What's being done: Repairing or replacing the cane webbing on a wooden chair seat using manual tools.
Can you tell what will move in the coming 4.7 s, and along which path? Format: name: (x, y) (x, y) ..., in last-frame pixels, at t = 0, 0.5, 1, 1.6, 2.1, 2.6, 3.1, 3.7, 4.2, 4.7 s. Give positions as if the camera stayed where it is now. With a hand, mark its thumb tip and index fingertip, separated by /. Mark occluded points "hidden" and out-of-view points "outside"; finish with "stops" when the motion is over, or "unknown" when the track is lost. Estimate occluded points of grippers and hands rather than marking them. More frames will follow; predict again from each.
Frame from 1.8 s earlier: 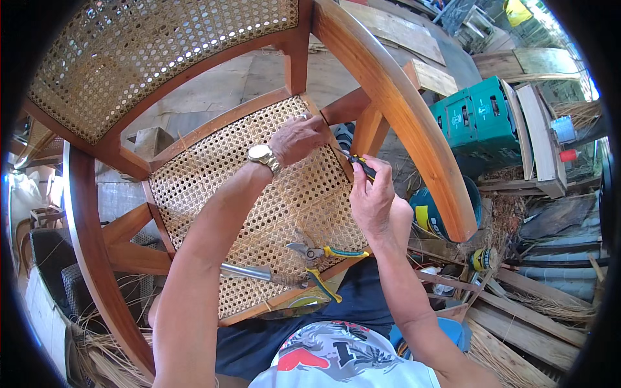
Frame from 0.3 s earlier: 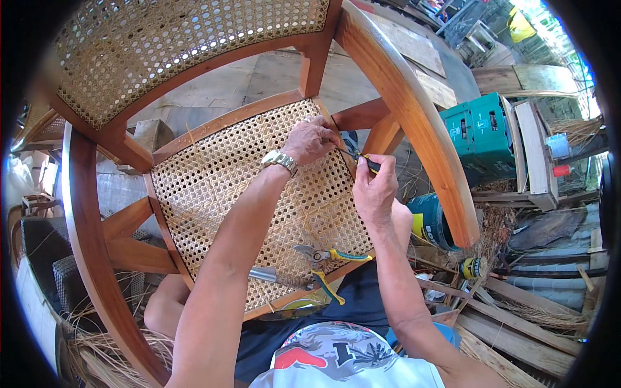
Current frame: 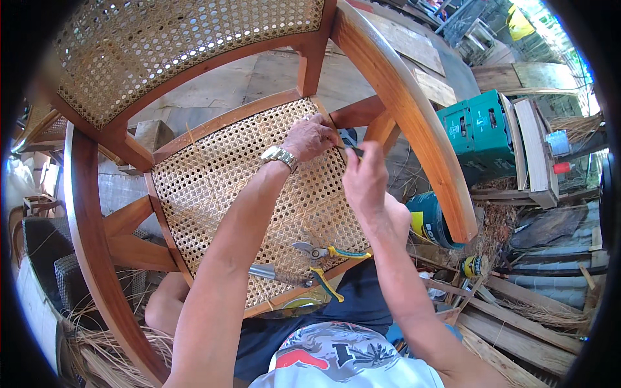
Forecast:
black and yellow screwdriver: (353, 149) (347, 119) (378, 143) (358, 156) (357, 155) (358, 156) (356, 156) (342, 121) (335, 122) (341, 130)
left hand: (331, 146)/(333, 143) (329, 141)/(332, 140) (326, 144)/(325, 140) (323, 140)/(320, 134) (327, 144)/(319, 133) (327, 144)/(319, 133) (325, 144)/(318, 134) (328, 138)/(323, 136) (327, 130)/(318, 131) (333, 132)/(323, 127)
right hand: (355, 150)/(365, 147) (340, 120)/(350, 109) (376, 153)/(394, 139) (356, 162)/(368, 153) (355, 162)/(368, 154) (357, 163)/(369, 155) (356, 163)/(369, 155) (338, 124)/(348, 114) (334, 134)/(345, 125) (335, 133)/(344, 126)

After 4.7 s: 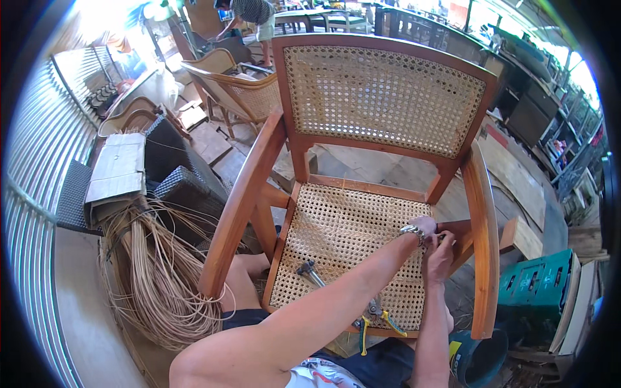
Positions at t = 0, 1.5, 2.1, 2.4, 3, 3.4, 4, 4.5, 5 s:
black and yellow screwdriver: (439, 237) (442, 258) (442, 253) (442, 251) (445, 240) (440, 238) stops
metal-handled hammer: (321, 284) (321, 284) (321, 284) (321, 284) (321, 284) (321, 284) (356, 315) (452, 269) (463, 264)
left hand: (432, 239)/(428, 232) (412, 253)/(425, 243) (414, 253)/(425, 241) (413, 254)/(427, 244) (421, 256)/(429, 243) (436, 247)/(433, 244) (431, 249)/(426, 245) (434, 249)/(432, 243) (435, 249)/(432, 243)
right hand: (434, 237)/(442, 235) (437, 263)/(449, 259) (440, 258)/(450, 255) (440, 255)/(449, 254) (440, 236)/(452, 233) (409, 285)/(426, 277) (368, 341)/(373, 331) (446, 299)/(459, 279) (452, 293)/(468, 273)

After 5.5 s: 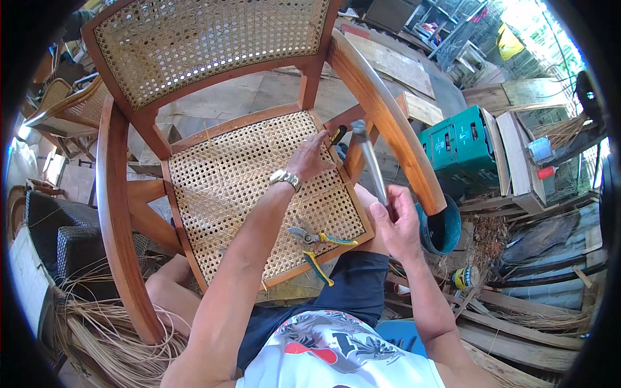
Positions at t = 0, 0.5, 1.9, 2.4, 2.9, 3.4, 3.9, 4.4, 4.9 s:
black and yellow screwdriver: (335, 140) (335, 140) (336, 132) (331, 136) (330, 135) (278, 103) (296, 119) (295, 127) (307, 135)
metal-handled hammer: (375, 170) (372, 158) (355, 260) (313, 250) (289, 259) (308, 251) (311, 244) (314, 239) (304, 242)
left hand: (334, 168)/(325, 134) (336, 171)/(323, 147) (342, 144)/(346, 135) (339, 139)/(328, 130) (335, 140)/(330, 133) (279, 92)/(276, 93) (297, 117)/(298, 113) (311, 132)/(310, 130) (314, 137)/(313, 137)
right hand: (382, 200)/(380, 196) (380, 180)/(383, 158) (361, 282)/(356, 271) (319, 270)/(321, 259) (299, 275)/(299, 266) (313, 270)/(311, 259) (324, 264)/(325, 246) (321, 249)/(327, 227) (312, 273)/(313, 246)

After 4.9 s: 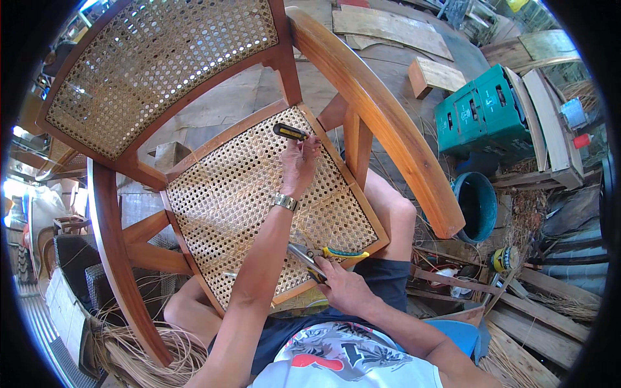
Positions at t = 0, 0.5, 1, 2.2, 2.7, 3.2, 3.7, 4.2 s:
black and yellow screwdriver: (298, 135) (305, 135) (298, 130) (321, 128) stops
metal-handled hammer: (306, 259) (308, 260) (331, 259) (342, 148) (349, 144) (358, 261) (327, 278) (297, 279)
left hand: (307, 136)/(308, 135) (314, 139)/(313, 138) (309, 135)/(309, 132) (327, 139)/(322, 127) (326, 138)/(322, 127) (288, 122)/(288, 111) (306, 106)/(299, 109) (258, 164)/(236, 149)
right hand: (321, 287)/(321, 258) (319, 286)/(320, 258) (342, 279)/(345, 271) (358, 178)/(358, 144) (365, 169)/(364, 138) (365, 281)/(369, 278) (340, 295)/(342, 285) (310, 295)/(310, 281)

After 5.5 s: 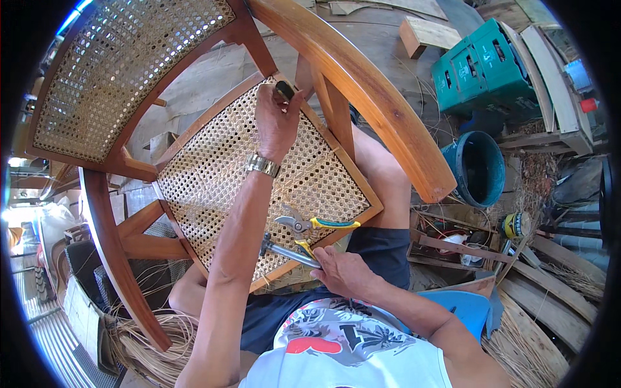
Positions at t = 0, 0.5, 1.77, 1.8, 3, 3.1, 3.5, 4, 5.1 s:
black and yellow screwdriver: (285, 93) (243, 66) hidden hidden (277, 172) stops
metal-handled hammer: (296, 256) (296, 258) (306, 263) stops
left hand: (299, 94)/(285, 89) (261, 67)/(245, 61) (329, 153)/(328, 148) (328, 153)/(327, 148) (329, 149)/(326, 147) (328, 150)/(326, 148) (328, 146)/(329, 141) (329, 157)/(330, 151) (329, 156)/(329, 151)
right hand: (314, 274)/(322, 259) (316, 278)/(321, 258) (343, 156)/(339, 149) (343, 157)/(339, 150) (334, 152)/(337, 151) (335, 154)/(340, 154) (342, 152)/(346, 150) (339, 154)/(342, 151) (353, 158)/(356, 148)

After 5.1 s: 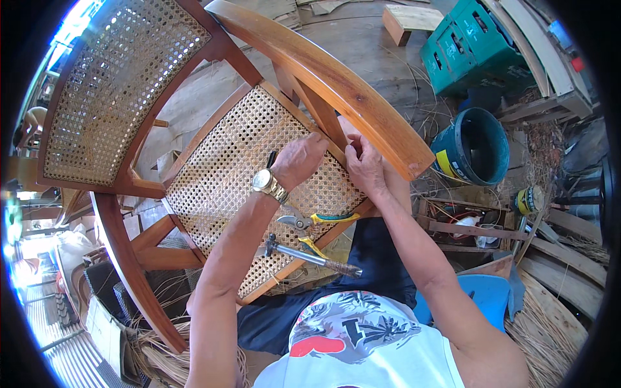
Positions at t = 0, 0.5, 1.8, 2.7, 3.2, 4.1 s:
right hand: (349, 152)/(351, 142) (346, 150)/(350, 139) (340, 156)/(333, 144) (337, 153)/(329, 138) (336, 156)/(326, 143) (339, 158)/(335, 143)

